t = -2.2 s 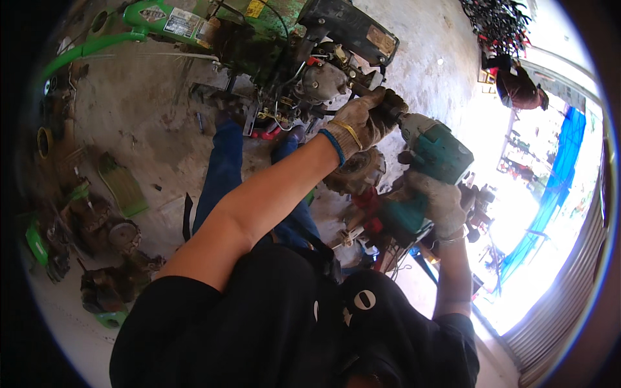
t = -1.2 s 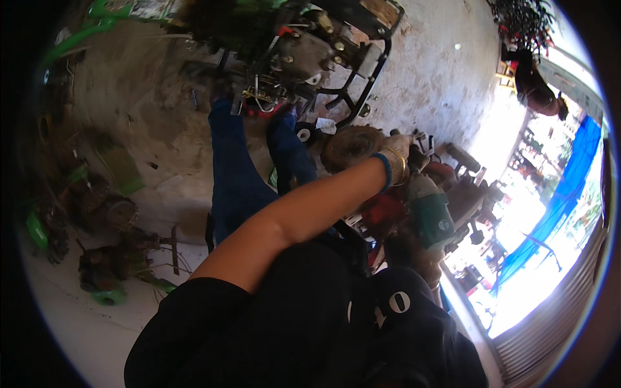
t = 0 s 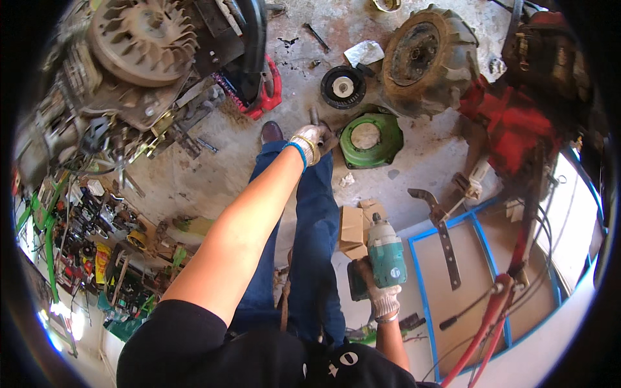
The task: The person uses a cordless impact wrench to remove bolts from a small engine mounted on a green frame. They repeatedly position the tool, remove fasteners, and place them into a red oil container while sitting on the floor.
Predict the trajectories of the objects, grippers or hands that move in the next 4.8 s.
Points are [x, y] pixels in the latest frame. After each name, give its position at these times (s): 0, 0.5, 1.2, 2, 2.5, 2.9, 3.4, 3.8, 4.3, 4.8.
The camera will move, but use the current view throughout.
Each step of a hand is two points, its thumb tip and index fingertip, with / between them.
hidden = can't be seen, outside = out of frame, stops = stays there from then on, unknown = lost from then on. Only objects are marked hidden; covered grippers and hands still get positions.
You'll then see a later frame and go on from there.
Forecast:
teal cordless impact wrench: [386, 258] [398, 238] [385, 234] [342, 230] [274, 306] outside outside hidden outside hidden
dark long socket: [314, 118] [260, 64] [260, 64] hidden hidden hidden hidden hidden hidden hidden
silver long socket: [207, 145] [207, 145] [207, 145] [207, 145] [156, 252] [106, 367] hidden hidden hidden hidden
left hand: [325, 128]/[327, 132] [325, 111]/[320, 111] [219, 195]/[222, 197] [223, 139]/[223, 141] [187, 238]/[197, 229] [95, 341]/[111, 361] unknown
right hand: [358, 266]/[364, 260] [372, 247]/[379, 242] [396, 221]/[382, 218] [336, 228]/[337, 213] [273, 308]/[265, 287] outside outside outside outside unknown

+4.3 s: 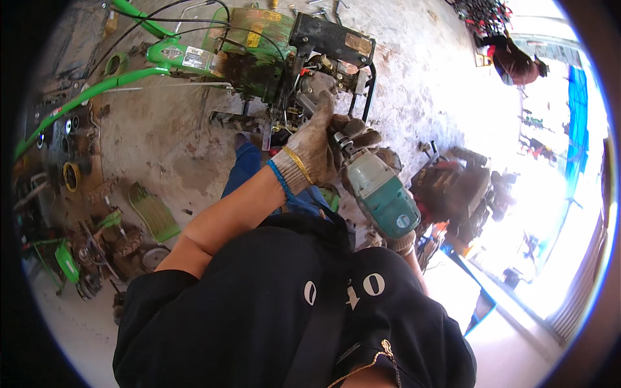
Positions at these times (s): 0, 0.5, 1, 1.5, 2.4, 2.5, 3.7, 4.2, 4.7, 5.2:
teal cordless impact wrench: [382, 196] [418, 152] [425, 144] [408, 155] [417, 108] [419, 105] [416, 85] [433, 107] [453, 131] [415, 127]
silver long socket: [309, 105] [335, 81] [341, 86] [345, 92] [344, 84] [344, 84] [355, 84] [366, 91] [374, 100] [337, 101]
left hand: [325, 91]/[349, 120] [355, 72]/[368, 99] [356, 70]/[377, 82] [367, 85]/[375, 100] [359, 72]/[374, 77] [359, 71]/[375, 75] [342, 81]/[350, 77] [351, 80]/[353, 80] [354, 83]/[363, 80] [317, 93]/[325, 83]
right hand: [362, 201]/[372, 175] [387, 175]/[379, 174] [405, 155]/[408, 131] [402, 153]/[401, 131] [411, 132]/[415, 115] [414, 131]/[423, 110] [413, 113]/[410, 105] [425, 133]/[422, 118] [439, 164]/[440, 143] [408, 156]/[403, 134]

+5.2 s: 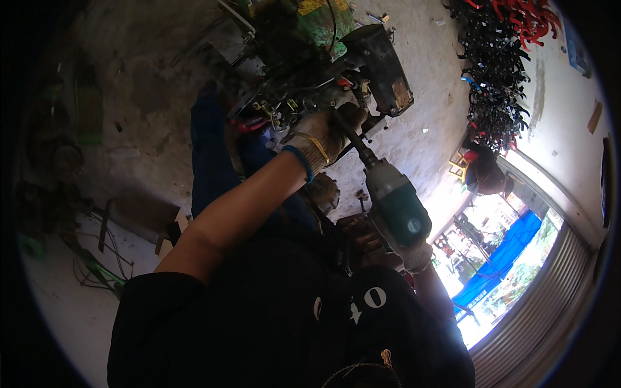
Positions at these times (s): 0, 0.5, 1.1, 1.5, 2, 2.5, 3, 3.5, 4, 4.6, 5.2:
teal cordless impact wrench: [398, 204] [395, 174] [409, 138] [411, 106] [403, 151] [394, 174] [365, 198] [356, 218] [328, 240] [314, 250] [285, 259]
silver long socket: [351, 135] [349, 122] [344, 108] [341, 102] [342, 111] [344, 118] [340, 130] [348, 147] [343, 186] [335, 211] [304, 228]
gray metal valve cover: [335, 103] [335, 103] [335, 103] [335, 103] [335, 103] [335, 103] [335, 103] [335, 103] [330, 100] [322, 100] [316, 174]
left hand: [331, 107]/[346, 104] [329, 105]/[344, 105] [329, 93]/[340, 108] [328, 95]/[336, 110] [335, 100]/[343, 111] [333, 102]/[340, 114] [328, 118]/[331, 120] [320, 103]/[312, 110] [309, 89]/[303, 92] [306, 90]/[317, 99] [309, 172]/[310, 171]
right hand: [375, 223]/[383, 202] [372, 199]/[396, 176] [422, 164]/[418, 126] [419, 134]/[417, 100] [387, 184]/[410, 157] [366, 200]/[391, 173] [359, 220]/[374, 190] [347, 239]/[365, 205] [317, 248]/[328, 234] [302, 255]/[310, 250] [279, 261]/[282, 262]

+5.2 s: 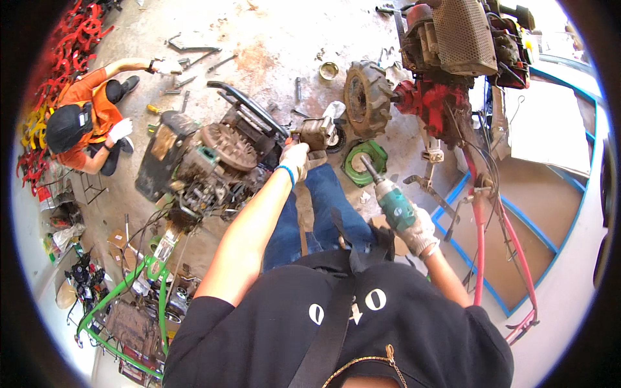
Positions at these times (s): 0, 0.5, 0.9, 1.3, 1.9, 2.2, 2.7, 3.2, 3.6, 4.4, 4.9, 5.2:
teal cordless impact wrench: [394, 205] [399, 208] [395, 206] [395, 194] [397, 137] [365, 155] [296, 201] [264, 203] [238, 180] [268, 211] [293, 209] [295, 211]
silver long socket: [369, 167] [378, 171] [377, 171] [373, 159] [339, 115] [285, 147] [236, 195] [216, 206] [209, 198] [221, 200] [234, 196] [234, 197]
gray metal valve cover: [312, 133] [326, 116] [334, 108] [326, 102] [326, 102] hidden hidden hidden hidden hidden hidden hidden
left hand: [307, 147]/[310, 138] [319, 118]/[315, 120] [326, 111]/[323, 114] [332, 112]/[330, 111] [326, 158]/[327, 149] [284, 190]/[286, 183] [237, 209]/[242, 193] [212, 208]/[215, 194] [202, 203]/[202, 192] [225, 205]/[230, 196] [237, 200]/[245, 188] [241, 202]/[243, 189]
right hand: [387, 220]/[397, 208] [392, 216]/[394, 209] [387, 211]/[391, 208] [386, 202]/[391, 196] [392, 162]/[396, 148] [362, 187]/[354, 170] [303, 233]/[300, 208] [281, 235]/[270, 210] [262, 208]/[255, 187] [282, 240]/[273, 209] [297, 236]/[299, 208] [302, 237]/[296, 205]

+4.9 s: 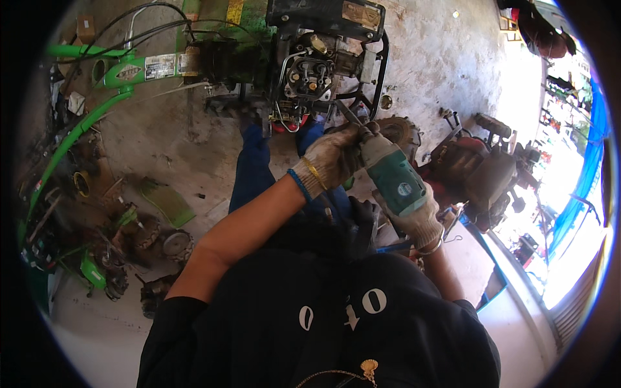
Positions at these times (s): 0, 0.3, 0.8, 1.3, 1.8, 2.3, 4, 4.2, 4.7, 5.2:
teal cordless impact wrench: [392, 176] [386, 177] [384, 175] [391, 158] [407, 106] [406, 66] outside outside outside outside
silver long socket: [349, 114] [346, 115] [345, 113] [350, 95] [350, 62] [341, 57] [321, 27] [319, 25] [316, 19] [323, 15]
left hand: [356, 122]/[371, 123] [352, 125]/[365, 121] [349, 120]/[362, 119] [357, 104]/[369, 104] [361, 71]/[371, 67] [357, 57]/[369, 51] [346, 10]/[357, 3] [346, 27]/[353, 23] [326, 29]/[342, 14] [335, 40]/[344, 28]
right hand: [376, 195]/[388, 178] [373, 199]/[384, 173] [368, 199]/[379, 169] [374, 182]/[390, 158] [388, 137]/[402, 107] [402, 103]/[415, 68] [411, 30]/[396, 19] [409, 17]/[397, 15] [389, 9]/[387, 21] [395, 18]/[392, 20]

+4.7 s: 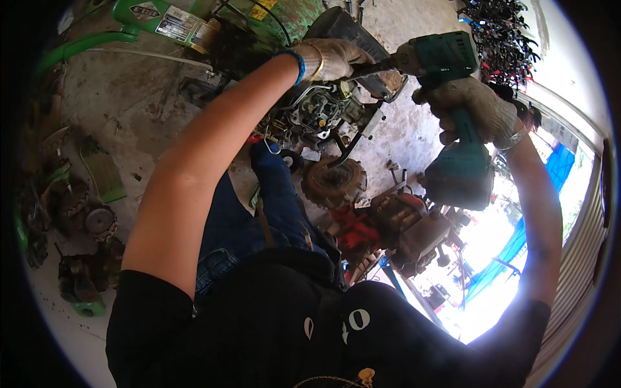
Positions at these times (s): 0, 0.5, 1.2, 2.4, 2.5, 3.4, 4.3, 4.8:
teal cordless impact wrench: [439, 58] [432, 64] [441, 68] [438, 107] [438, 108] [443, 113] [410, 197] [370, 213]
silver long socket: [369, 70] [373, 68] [376, 71] [374, 96] [372, 97] [378, 97] [391, 138] [365, 163]
left hand: [355, 73]/[373, 66] [360, 88]/[370, 80] [365, 90]/[366, 74] [353, 105]/[364, 91] [355, 107]/[364, 92] [347, 96]/[353, 87] [326, 89]/[335, 86] [321, 83]/[326, 80]
right hand: [436, 100]/[423, 104] [433, 106]/[426, 104] [439, 107]/[434, 115] [427, 146]/[418, 139] [427, 147]/[419, 136] [423, 148]/[419, 152] [387, 210]/[382, 199] [355, 225]/[362, 209]

